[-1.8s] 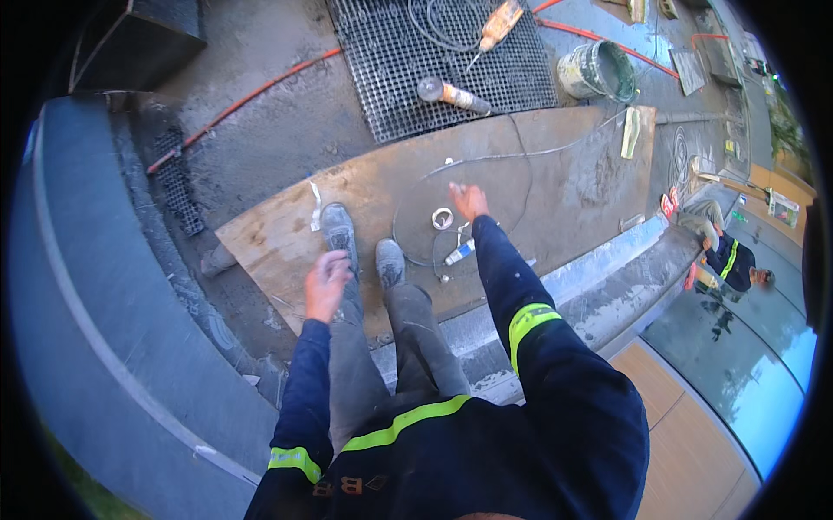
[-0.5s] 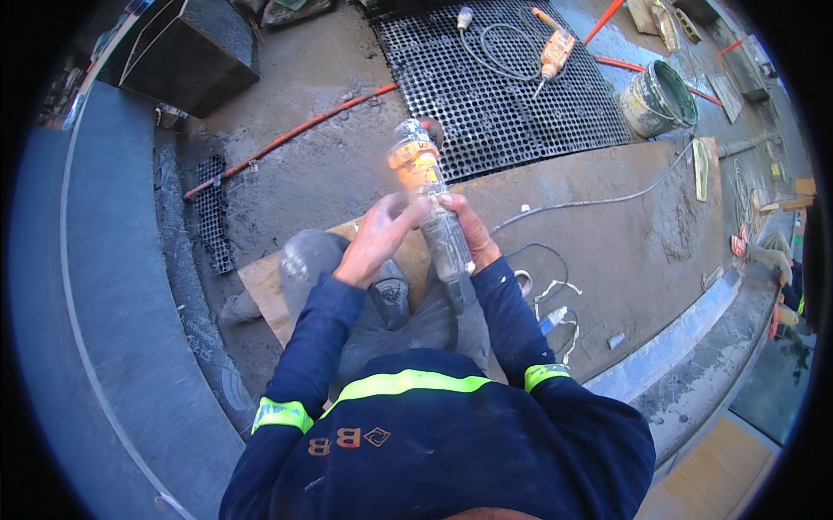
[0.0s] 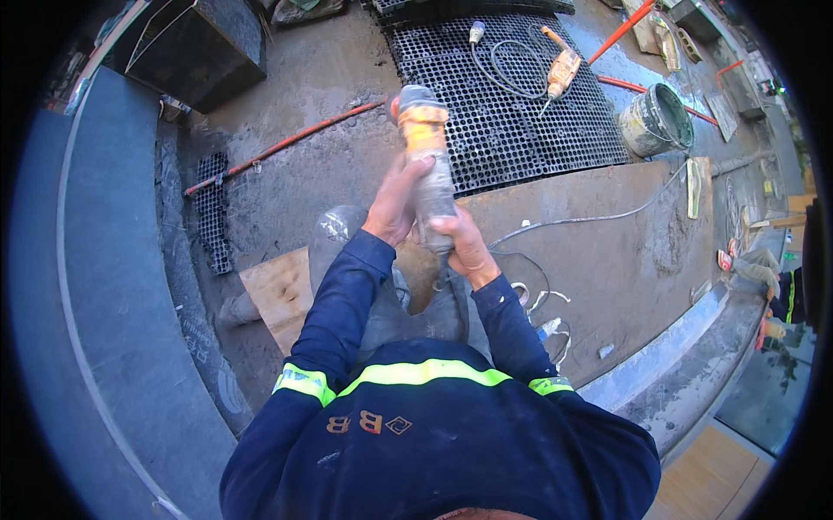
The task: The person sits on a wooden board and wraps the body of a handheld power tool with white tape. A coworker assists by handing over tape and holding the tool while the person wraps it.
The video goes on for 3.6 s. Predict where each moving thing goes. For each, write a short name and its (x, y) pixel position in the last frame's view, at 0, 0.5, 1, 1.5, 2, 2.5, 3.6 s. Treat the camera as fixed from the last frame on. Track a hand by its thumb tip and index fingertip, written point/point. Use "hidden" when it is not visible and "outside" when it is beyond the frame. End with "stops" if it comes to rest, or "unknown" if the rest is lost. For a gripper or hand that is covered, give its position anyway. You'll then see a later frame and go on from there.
orange and gray angle grinder: (427, 162) (438, 170) (375, 198) (374, 207) (375, 210) (374, 207) (364, 205)
left hand: (430, 159)/(439, 158) (458, 189)/(459, 176) (371, 199)/(390, 198) (382, 206)/(385, 196) (382, 210)/(381, 201) (384, 206)/(380, 196) (368, 212)/(368, 195)
right hand: (435, 219)/(419, 202) (461, 161)/(490, 138) (383, 189)/(413, 144) (394, 190)/(419, 157) (393, 200)/(421, 158) (393, 192)/(422, 163) (382, 194)/(407, 167)

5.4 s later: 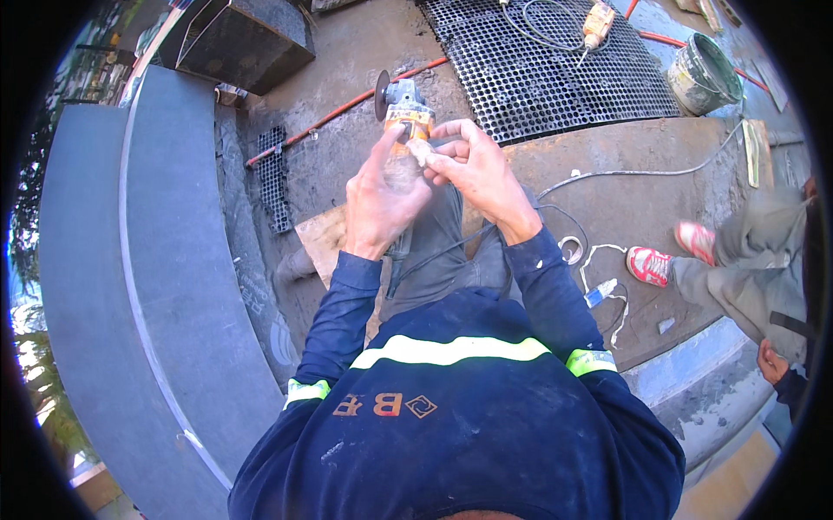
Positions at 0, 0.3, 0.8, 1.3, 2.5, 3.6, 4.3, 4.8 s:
left hand: (422, 180)/(399, 127) (424, 176)/(399, 126) (427, 176)/(402, 126) (434, 170)/(404, 122) (423, 187)/(387, 145) (424, 178)/(411, 141) (418, 188)/(400, 157) (415, 197)/(400, 164)
right hand: (428, 154)/(426, 136) (427, 146)/(431, 144) (417, 142)/(423, 141) (417, 142)/(422, 140) (420, 127)/(444, 128) (398, 105)/(426, 84) (397, 110)/(427, 101) (401, 117)/(435, 114)

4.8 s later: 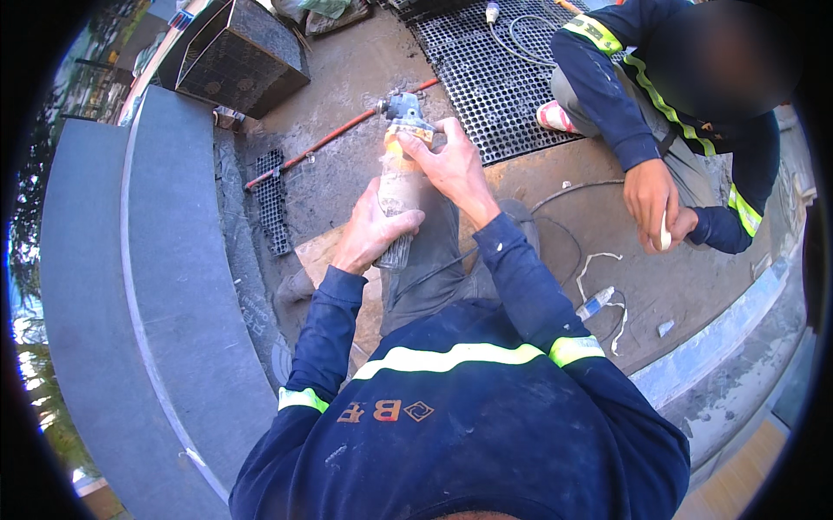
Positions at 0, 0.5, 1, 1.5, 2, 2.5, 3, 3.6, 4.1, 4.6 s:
orange and gray angle grinder: (402, 177) (410, 184) (403, 183) (401, 180) (401, 181) (402, 181) (409, 130) (429, 123) (417, 162) (436, 195)
left hand: (417, 215)/(402, 184) (426, 221)/(411, 191) (408, 191)/(397, 182) (404, 172)/(393, 183) (398, 181)/(388, 184) (422, 207)/(390, 189) (430, 174)/(406, 143) (448, 178)/(445, 162) (438, 220)/(434, 208) (455, 242)/(450, 232)
right hand: (403, 138)/(434, 135) (416, 150)/(449, 150) (411, 150)/(445, 156) (413, 159)/(447, 155) (411, 171)/(446, 155) (413, 162)/(444, 155) (414, 123)/(411, 126) (428, 95)/(433, 83) (421, 118)/(419, 125) (441, 149)/(434, 165)

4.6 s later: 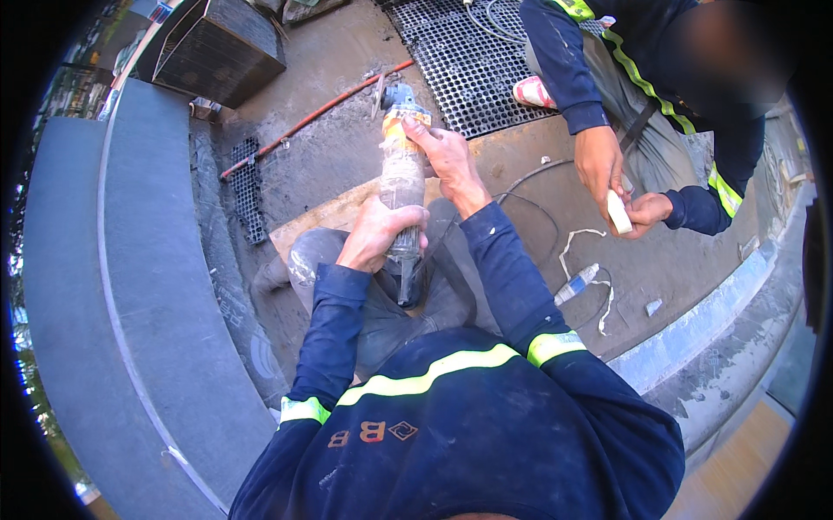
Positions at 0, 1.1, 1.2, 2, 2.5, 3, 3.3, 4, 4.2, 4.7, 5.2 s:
orange and gray angle grinder: (404, 169) (416, 195) (416, 196) (423, 194) (421, 196) (423, 202) (421, 203) (422, 197) (411, 198) (401, 205) (406, 209)
left hand: (423, 216)/(419, 206) (436, 234)/(433, 225) (435, 234)/(432, 225) (436, 233)/(435, 223) (438, 237)/(420, 205) (435, 239)/(418, 212) (433, 239)/(418, 214) (426, 216)/(422, 209) (420, 197)/(421, 201) (410, 200)/(401, 211) (555, 314)/(569, 288)
right hand: (409, 121)/(403, 140) (433, 159)/(406, 174) (432, 159)/(406, 173) (431, 166)/(410, 168) (435, 162)/(413, 174) (438, 166)/(413, 175) (437, 166)/(414, 174) (447, 162)/(417, 173) (433, 167)/(406, 177) (417, 172)/(399, 179) (461, 204)/(431, 215)

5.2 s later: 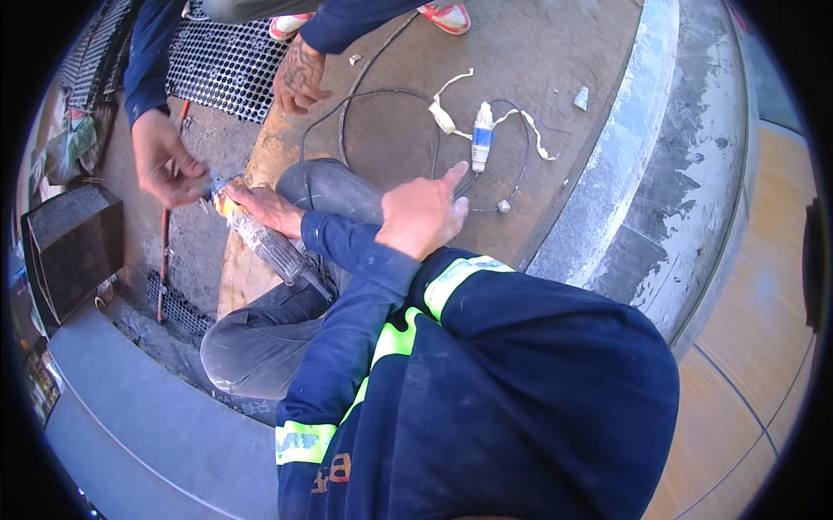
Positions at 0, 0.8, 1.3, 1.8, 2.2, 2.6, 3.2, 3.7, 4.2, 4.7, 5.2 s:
orange and gray angle grinder: (256, 233) (253, 214) (256, 221) stops
left hand: (462, 209)/(459, 168) (285, 233)/(247, 235) (248, 209)/(250, 217) (241, 209)/(253, 210) (246, 209)/(255, 216) (245, 211)/(255, 218) (245, 213)/(257, 221) (247, 213)/(255, 222) (247, 213)/(251, 228) (264, 224)/(260, 228) (242, 208)/(240, 217)
right hand: (293, 183)/(284, 213) (238, 177)/(236, 207) (234, 185)/(237, 206) (232, 192)/(237, 211) (235, 186)/(235, 207) (236, 187)/(243, 211) (237, 192)/(240, 210) stops

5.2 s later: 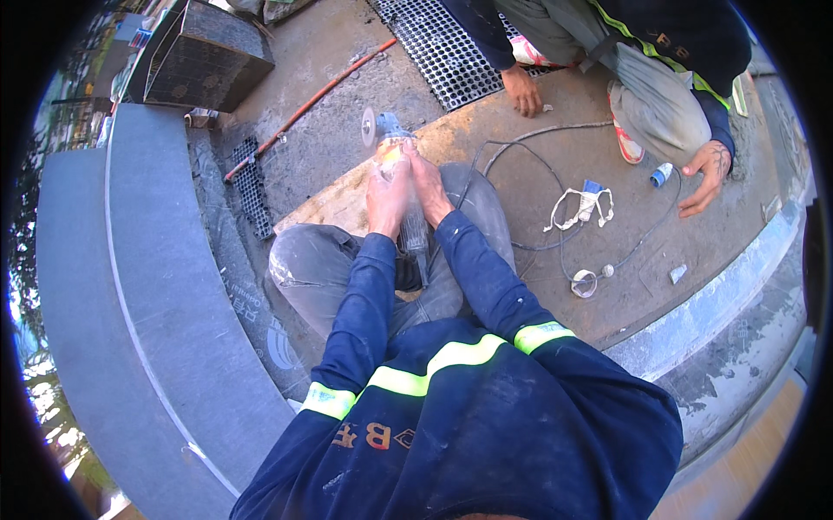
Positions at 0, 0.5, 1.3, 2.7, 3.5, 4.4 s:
left hand: (402, 159)/(387, 165) (400, 157)/(383, 168) (397, 156)/(384, 167) (420, 184)/(391, 176) (388, 160)/(380, 167) (365, 181)/(358, 179)
right hand: (411, 142)/(392, 157) (414, 145)/(395, 155) (408, 155)/(396, 157) (423, 145)/(399, 151) stops

